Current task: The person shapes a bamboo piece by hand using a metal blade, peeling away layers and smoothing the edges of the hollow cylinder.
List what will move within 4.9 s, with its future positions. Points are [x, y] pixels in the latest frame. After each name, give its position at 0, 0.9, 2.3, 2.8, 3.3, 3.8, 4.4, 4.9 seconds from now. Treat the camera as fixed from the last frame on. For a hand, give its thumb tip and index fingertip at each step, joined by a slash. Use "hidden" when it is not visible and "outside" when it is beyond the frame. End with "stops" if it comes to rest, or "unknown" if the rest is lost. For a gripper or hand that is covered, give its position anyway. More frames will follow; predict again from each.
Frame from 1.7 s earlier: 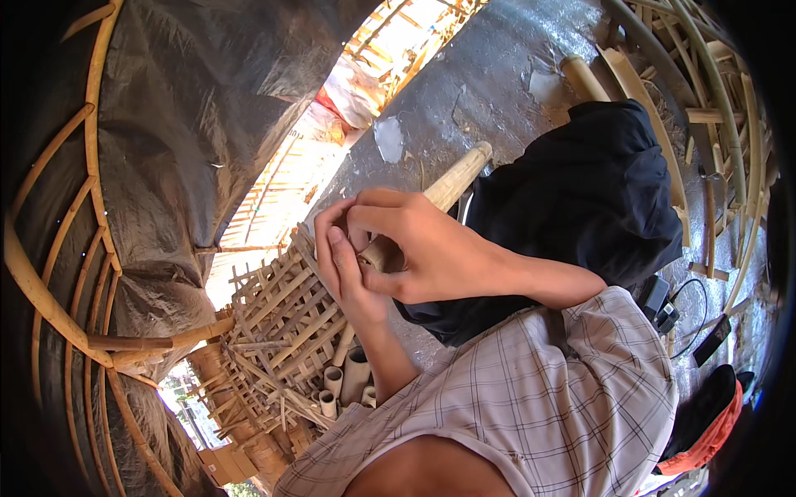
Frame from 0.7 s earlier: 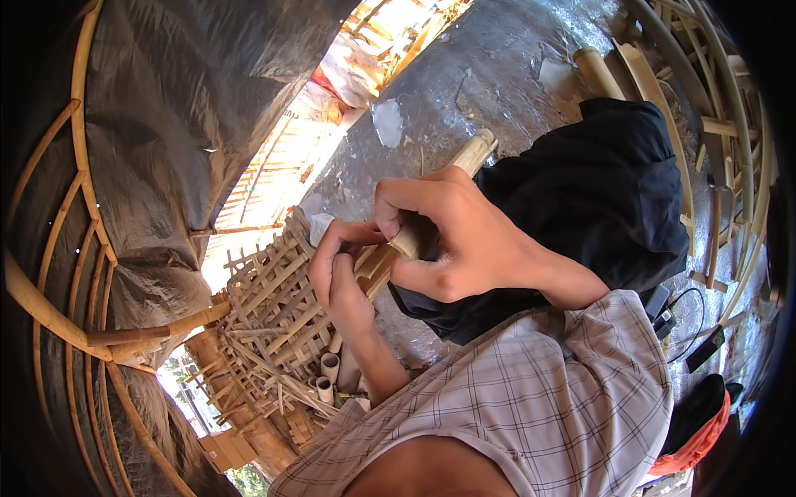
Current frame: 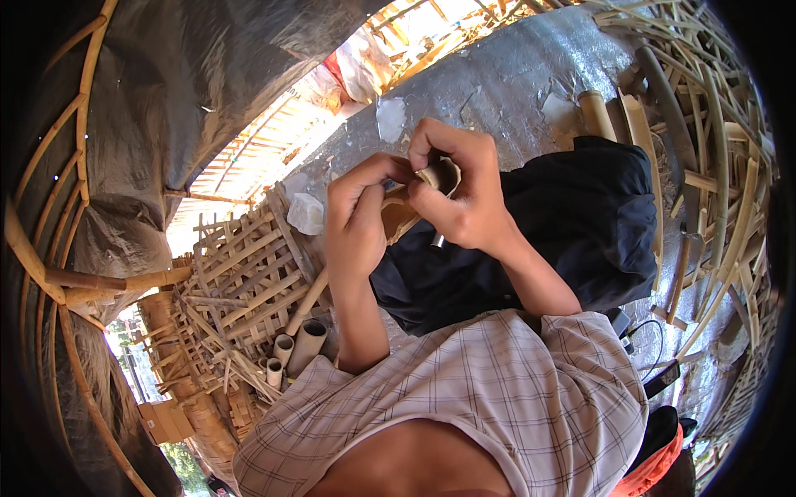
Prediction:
hollow bamboo tube: [405, 209] [402, 206] [435, 186] [427, 146] [415, 144] [385, 166] [415, 155] [446, 157]
curved bamboo strip: [438, 175] [441, 170] [473, 132] [454, 78] [473, 53] [540, 56] [473, 137] hidden
left hand: [378, 184]/[406, 181] [381, 188]/[410, 176] [456, 287]/[453, 146] [468, 143]/[439, 131] [438, 133]/[414, 124] [363, 156]/[334, 164] [440, 142]/[416, 141] [465, 148]/[444, 144]
right hand: [419, 185]/[434, 169] [419, 178]/[429, 162] [424, 94]/[447, 132] [408, 30]/[432, 66] outside/[420, 1] outside/[574, 5] [449, 103]/[455, 120] unknown

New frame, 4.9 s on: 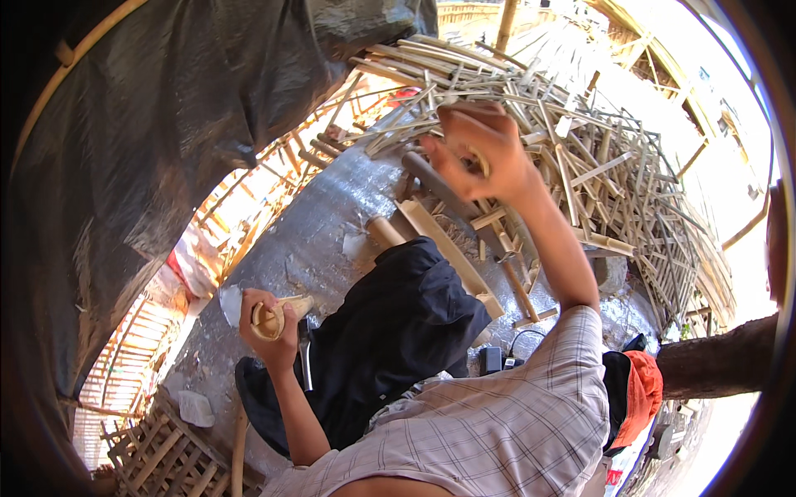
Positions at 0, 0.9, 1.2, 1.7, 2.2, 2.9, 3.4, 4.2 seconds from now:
hollow bamboo tube: [277, 316] [267, 349] [287, 333] [307, 336] [285, 335] [287, 330] [299, 327] [247, 308]
left hand: [287, 304]/[273, 307] [291, 342]/[252, 330] [322, 348]/[266, 323] [347, 351]/[315, 327] [306, 331]/[278, 313] [313, 322]/[267, 303] [322, 322]/[287, 304] [258, 303]/[227, 285]
right hand: [430, 146]/[463, 153] [256, 343]/[238, 329] [300, 336]/[285, 313] [321, 353]/[311, 332] [293, 316]/[281, 305] [289, 315]/[280, 301] [296, 305]/[296, 299] [240, 280]/[246, 272]

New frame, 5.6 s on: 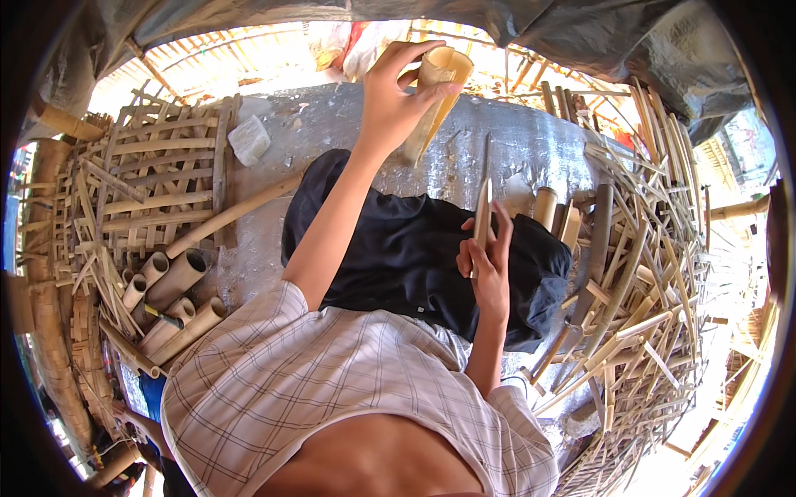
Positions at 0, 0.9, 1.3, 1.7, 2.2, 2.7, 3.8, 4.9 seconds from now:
hollow bamboo tube: [434, 102] [464, 102] [471, 103] [476, 113] [469, 106] [478, 110] [474, 123] [439, 114]
metal-handled knife: [485, 199] [506, 139] [504, 139] [497, 144] [505, 138] [516, 164] [511, 149] [450, 156]
left hand: [459, 88]/[444, 47] [488, 119]/[472, 78] [494, 120]/[478, 81] [494, 126]/[481, 90] [493, 123]/[474, 86] [504, 128]/[485, 91] [505, 138]/[487, 103] [481, 44]/[474, 41]
right hand: [471, 240]/[493, 204] [515, 195]/[477, 175] [499, 195]/[472, 175] [473, 198]/[472, 190] [520, 195]/[474, 185] [503, 208]/[492, 208] [488, 190]/[497, 196] [447, 186]/[467, 168]

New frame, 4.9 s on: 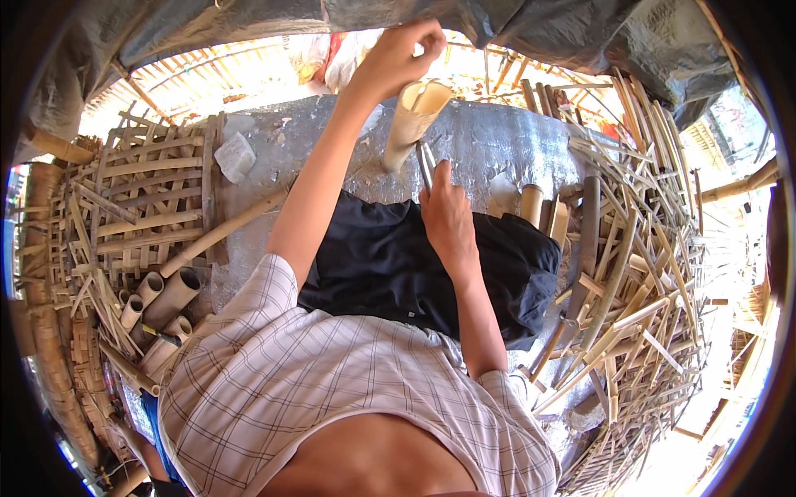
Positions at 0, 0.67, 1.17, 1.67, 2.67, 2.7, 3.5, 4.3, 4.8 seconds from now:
hollow bamboo tube: [412, 121] [411, 122] [370, 93] [351, 95] [323, 106] [331, 108] [334, 104] [365, 99] [394, 98]
metal-handled knife: [424, 162] [424, 163] [403, 148] [396, 150] [378, 171] [382, 173] [359, 171] [382, 157] [389, 145]
narrow pale bamboo slat: [434, 109] [435, 110] [391, 83] [374, 91] [353, 108] [360, 109] hidden hidden hidden
left hand: [447, 47]/[440, 45] [435, 103]/[432, 116] [413, 100]/[415, 107] [401, 108]/[404, 112] [360, 96]/[365, 104] [346, 98]/[353, 104] [371, 204]/[368, 200] [383, 204]/[373, 198] [372, 186]/[366, 182]
right hand: [425, 190]/[444, 171] [427, 193]/[444, 176] [416, 172]/[422, 162] [407, 174]/[414, 157] [374, 189]/[384, 187] [371, 191]/[380, 190] [413, 220]/[415, 208] [512, 323]/[524, 308] [493, 325]/[517, 312]

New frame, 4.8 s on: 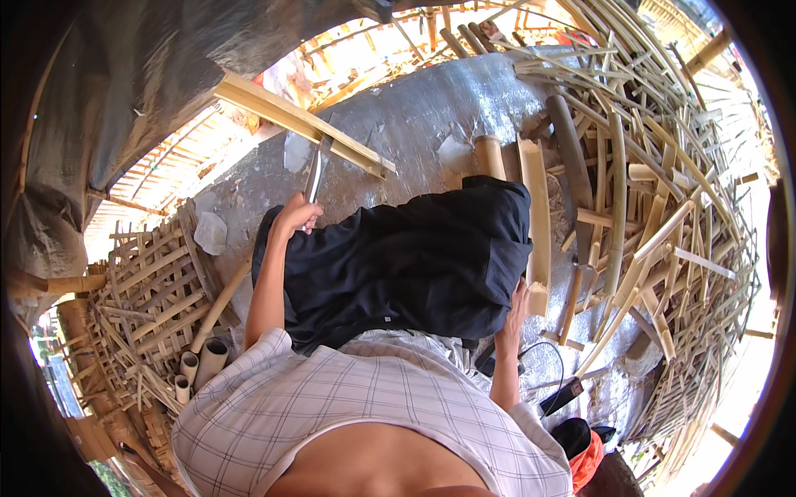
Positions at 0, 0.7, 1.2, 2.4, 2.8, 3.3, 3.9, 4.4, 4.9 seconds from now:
hollow bamboo tube: [301, 124] [301, 115] [308, 107] [327, 115] [316, 118] [344, 104] [327, 120] [362, 101] [353, 91]
metal-handled knife: [318, 168] [321, 168] [331, 158] [344, 168] [344, 168] [350, 173] [356, 178] [361, 175] [364, 170]
thick round bamboo club: [491, 160] [491, 163] [545, 187] [440, 111] [420, 165] [429, 103] [432, 151] [428, 156] [434, 121]
narrow pale bamboo slat: hidden hidden hidden hidden hidden hidden hidden [386, 115] [373, 91]
left hand: [321, 212]/[313, 211] [315, 207]/[310, 206] [313, 192]/[314, 191] [315, 196]/[313, 189] [317, 197]/[315, 190] [329, 197]/[325, 192] [336, 202]/[332, 199] [345, 197]/[339, 192] [346, 194]/[343, 189]
right hand: [499, 298]/[518, 277] [516, 275]/[529, 272] [558, 268]/[571, 248] [399, 202]/[426, 166] [423, 219]/[438, 206] [410, 180]/[437, 149] [423, 200]/[434, 198] [425, 197]/[450, 176] [426, 175]/[447, 157]

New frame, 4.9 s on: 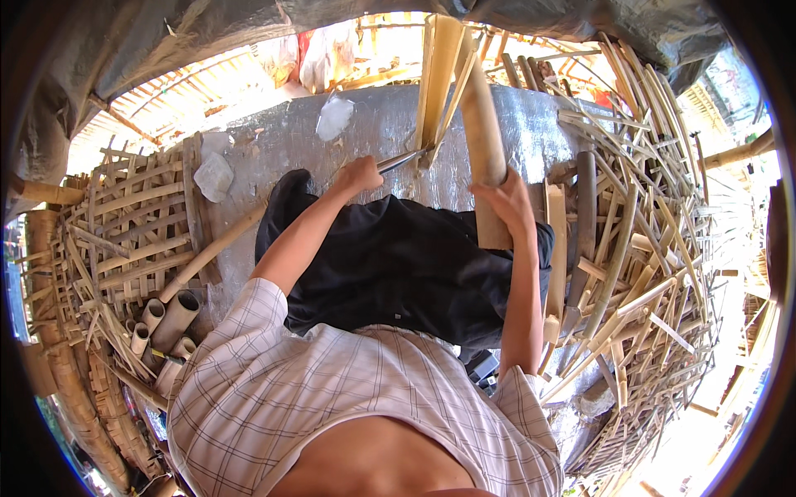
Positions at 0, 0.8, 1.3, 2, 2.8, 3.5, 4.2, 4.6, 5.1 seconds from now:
hollow bamboo tube: [434, 84] [392, 102] [399, 96] [345, 180] [337, 221] stops
metal-handled knife: [398, 160] [393, 183] [394, 181] [393, 190] [404, 191] [416, 189] [403, 193] [410, 194] [391, 187]
thick round bamboo club: [485, 139] [450, 148] [447, 152] [442, 150] [431, 146] [466, 122] [513, 178] stops
narrow pale bamboo slat: [458, 93] [429, 130] [397, 127] [353, 188] [357, 215] [357, 215] [357, 215] [363, 212] [588, 173]
left hand: [374, 178]/[369, 172] [379, 200]/[371, 196] [377, 204]/[369, 199] [380, 205]/[372, 197] [384, 214]/[385, 199] [399, 213]/[399, 193] [382, 215]/[384, 204] [396, 212]/[398, 199] [372, 212]/[364, 206]
right hand: [473, 189]/[492, 178] [457, 201]/[475, 185] [451, 203]/[469, 184] [448, 205]/[466, 187] [452, 196]/[464, 173] [479, 157]/[495, 148] [543, 213]/[547, 213] [396, 198]/[385, 185] [582, 183]/[574, 157]

